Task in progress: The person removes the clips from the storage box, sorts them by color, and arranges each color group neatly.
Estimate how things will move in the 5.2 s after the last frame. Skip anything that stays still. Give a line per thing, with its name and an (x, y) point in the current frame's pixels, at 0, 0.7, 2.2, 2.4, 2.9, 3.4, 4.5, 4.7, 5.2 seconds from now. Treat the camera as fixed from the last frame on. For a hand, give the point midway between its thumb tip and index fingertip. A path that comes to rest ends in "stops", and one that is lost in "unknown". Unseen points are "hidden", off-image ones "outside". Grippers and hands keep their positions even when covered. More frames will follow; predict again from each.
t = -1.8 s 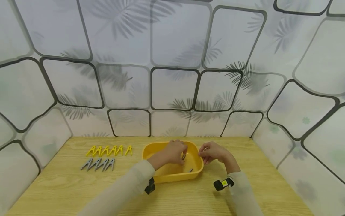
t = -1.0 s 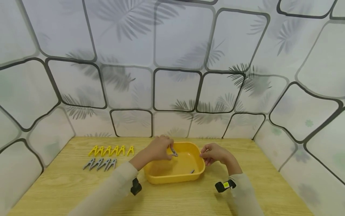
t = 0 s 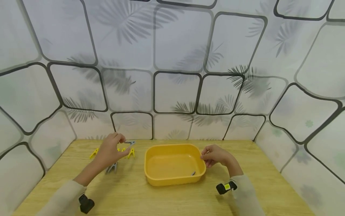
gray clothespin clip: (130, 143) (120, 159) (121, 163) (121, 163) (121, 165) stops
left hand: (128, 146) (119, 159) (119, 167) (119, 167) (119, 169) (120, 170) (129, 155) (137, 152) (160, 151)

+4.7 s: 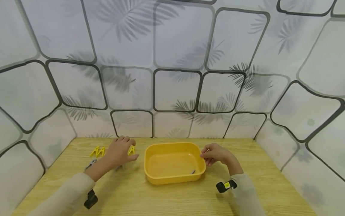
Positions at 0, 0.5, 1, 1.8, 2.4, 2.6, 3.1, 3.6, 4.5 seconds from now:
gray clothespin clip: (194, 172) (194, 172) (194, 172) (194, 172) (195, 167) (195, 166) (195, 164) (193, 162) (188, 158)
left hand: (137, 150) (161, 150) (184, 160) (192, 168) (194, 166) (196, 167) (195, 167) (195, 167) (188, 159)

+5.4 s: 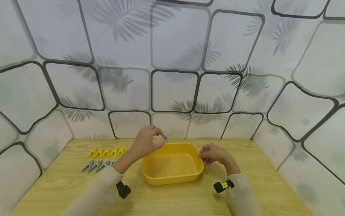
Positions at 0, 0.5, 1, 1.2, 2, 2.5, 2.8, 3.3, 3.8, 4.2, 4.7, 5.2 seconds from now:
gray clothespin clip: (164, 137) (138, 135) (126, 149) (125, 153) (126, 159) (124, 161) (125, 163) stops
left hand: (164, 140) (138, 138) (126, 151) (126, 155) (128, 160) (124, 162) (124, 165) (124, 166) (126, 167) (125, 168) (123, 169) unknown

